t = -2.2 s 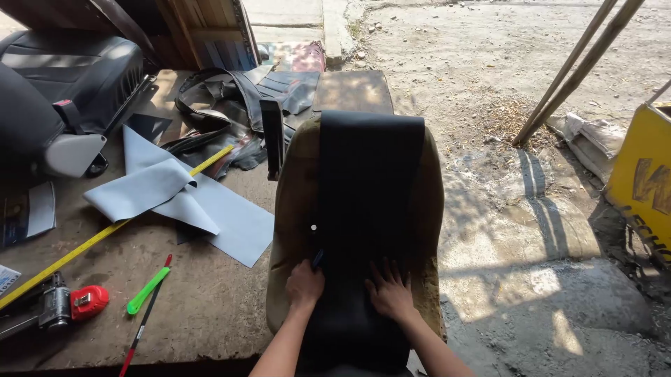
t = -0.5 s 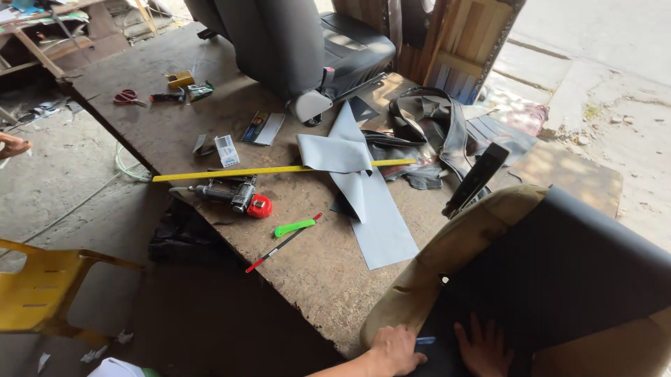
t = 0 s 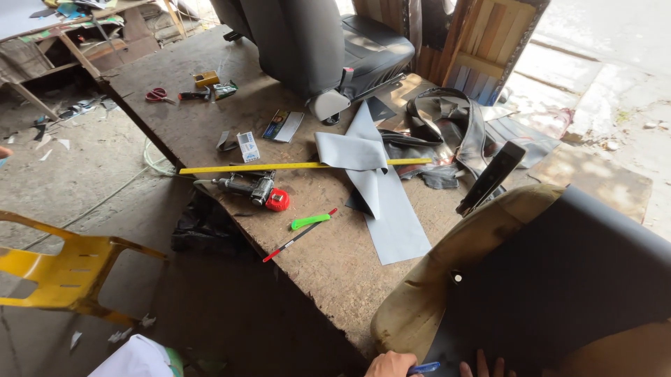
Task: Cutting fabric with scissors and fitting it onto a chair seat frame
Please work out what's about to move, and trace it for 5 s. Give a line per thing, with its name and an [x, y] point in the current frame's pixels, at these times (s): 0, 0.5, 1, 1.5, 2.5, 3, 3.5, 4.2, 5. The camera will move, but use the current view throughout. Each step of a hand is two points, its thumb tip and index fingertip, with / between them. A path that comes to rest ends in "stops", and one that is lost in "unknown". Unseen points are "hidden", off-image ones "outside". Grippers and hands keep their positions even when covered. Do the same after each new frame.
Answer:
black vinyl fabric strip: [545, 309] [586, 336] outside outside [580, 356] [577, 371] [577, 371] [577, 371] outside
blue pen: [425, 368] [410, 371] [422, 353] [417, 351] [375, 357] [360, 297] [382, 301] [339, 331] [358, 359]
left hand: [420, 375]/[409, 373] outside [425, 367]/[420, 364] [419, 365]/[415, 362] [379, 366]/[371, 364] [370, 302]/[370, 303] [391, 305]/[387, 298] [353, 329]/[353, 324] outside/[363, 376]

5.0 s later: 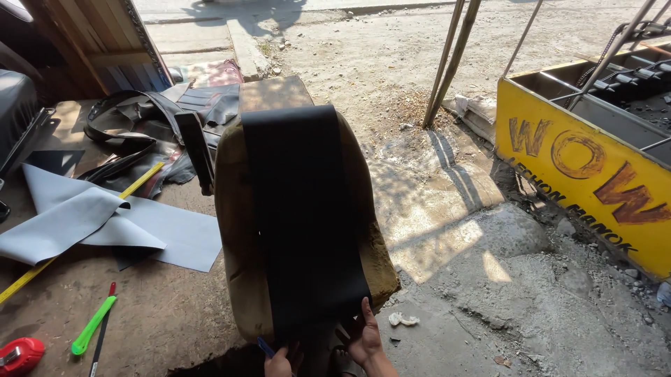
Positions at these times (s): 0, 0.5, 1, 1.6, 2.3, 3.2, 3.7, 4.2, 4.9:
black vinyl fabric strip: [304, 220] [308, 226] [307, 225] [312, 210] [314, 199] [311, 208] [308, 206] [302, 197] [304, 235]
blue pen: [265, 348] hidden hidden [260, 349] [272, 344] [230, 259] [247, 106] [246, 129] [253, 255]
right hand: [366, 297]/[348, 295] [378, 294]/[362, 296] [381, 308]/[359, 313] [344, 319]/[342, 320] [346, 321]/[355, 328] [367, 314]/[360, 309] [377, 308]/[368, 308] [374, 295]/[404, 294] [302, 250]/[306, 243]

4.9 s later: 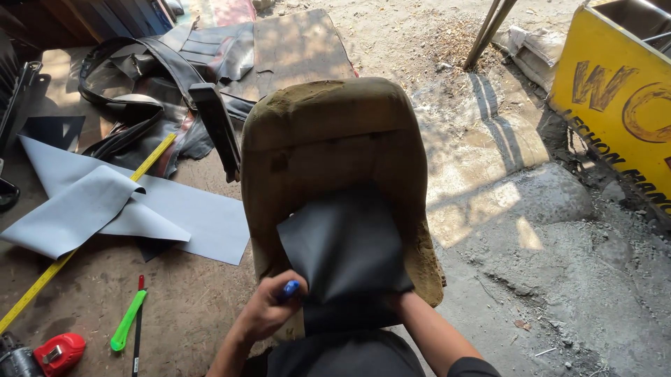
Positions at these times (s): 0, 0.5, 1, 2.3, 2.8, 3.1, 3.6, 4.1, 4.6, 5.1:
black vinyl fabric strip: [344, 251] [349, 281] [353, 281] [347, 272] [347, 268] [351, 272] [351, 270] [350, 268] [351, 273] [353, 277]
blue pen: [288, 290] [279, 284] [294, 241] hidden [276, 349] [302, 361] [280, 347] [297, 356] [301, 363] [301, 358]
left hand: [301, 298]/[303, 297] [290, 289]/[292, 295] [308, 244]/[300, 251] [307, 233]/[304, 242] [282, 340]/[269, 335] [309, 353]/[295, 343] [293, 347]/[290, 341] [318, 344]/[314, 350] [319, 350]/[311, 351] [320, 344]/[316, 358]
right hand: [337, 257]/[341, 245] [410, 231]/[412, 223] [393, 237]/[395, 234] [352, 225]/[358, 210] [422, 270]/[424, 257] [403, 324]/[420, 313] [400, 317]/[405, 313] [393, 315]/[396, 309] [396, 319]/[403, 322] [399, 325]/[407, 328]

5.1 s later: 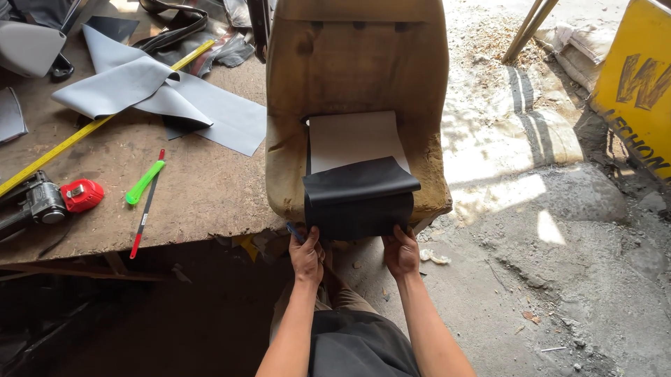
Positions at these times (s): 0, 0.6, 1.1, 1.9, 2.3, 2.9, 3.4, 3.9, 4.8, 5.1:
black vinyl fabric strip: [358, 173] [357, 177] [358, 174] [357, 172] [355, 171] [356, 170] [358, 171] [357, 183] [360, 190] [361, 191]
blue pen: [295, 232] [294, 234] [294, 229] [296, 230] [290, 229] [287, 224] [286, 222] [285, 239] [283, 253] [330, 229]
left hand: [315, 225]/[309, 236] [314, 235]/[304, 241] [316, 223]/[310, 230] [314, 224]/[310, 226] [309, 231]/[305, 222] [306, 225]/[301, 219] [305, 224]/[305, 219] [306, 241]/[311, 236] [303, 244]/[289, 231] [322, 236]/[326, 219]
right hand: [395, 222]/[404, 224] [399, 234]/[405, 225] [395, 223]/[401, 223] [394, 223]/[401, 222] [391, 222]/[392, 217] [404, 218]/[404, 218] [414, 212]/[411, 215] [415, 233]/[410, 234] [426, 246]/[415, 242] [426, 248]/[417, 244]

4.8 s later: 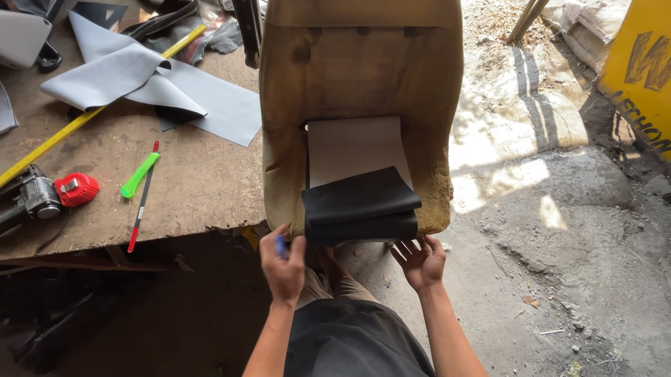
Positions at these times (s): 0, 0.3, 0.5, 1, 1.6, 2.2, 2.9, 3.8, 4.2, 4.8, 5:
black vinyl fabric strip: [359, 181] [360, 182] [360, 181] [359, 182] [360, 186] [360, 186] [357, 190] [358, 134] [361, 132] [361, 101] [363, 87]
blue pen: [281, 246] [329, 221] [325, 224] [290, 251] [290, 249] [272, 262] [320, 181] [310, 39] [294, 63] outside outside
left hand: [301, 237]/[287, 224] [321, 228]/[324, 211] [327, 225]/[327, 214] [316, 245]/[305, 247] [315, 244]/[307, 256] [288, 254]/[286, 252] [325, 187]/[320, 181] [317, 48]/[315, 29] [314, 66]/[310, 77] outside outside
right hand: [427, 236]/[416, 232] [426, 238]/[417, 234] [414, 245]/[417, 232] [398, 245]/[402, 237] [395, 242]/[402, 235] [410, 249]/[420, 241] [402, 201]/[443, 173] [405, 68]/[410, 39] [407, 59]/[405, 38] [429, 7]/outside outside

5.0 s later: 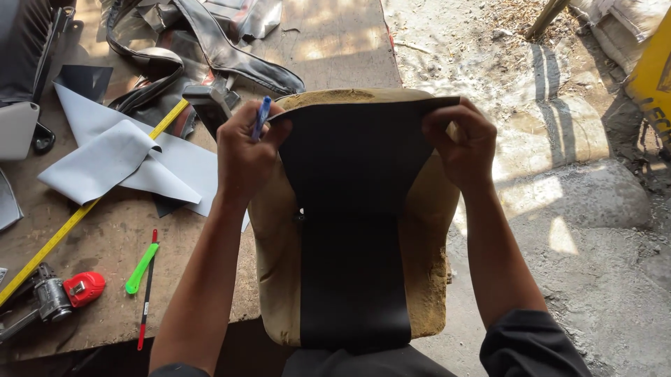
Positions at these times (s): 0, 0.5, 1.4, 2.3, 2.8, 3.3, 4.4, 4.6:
blue pen: [261, 117] [265, 81] [253, 87] [295, 312] [297, 224] hidden [280, 81] [261, 132]
left hand: [289, 123]/[283, 116] [284, 82]/[275, 81] [262, 84]/[254, 74] [294, 309]/[297, 294] [302, 223]/[304, 227] [307, 224]/[301, 219] [299, 88]/[291, 96] [283, 132]/[278, 139]
right hand: [423, 125]/[428, 122] [417, 86]/[419, 71] [430, 74]/[444, 55] [320, 234]/[321, 215] [313, 232]/[321, 221] [325, 235]/[326, 221] [422, 102]/[429, 98] [437, 148]/[439, 135]

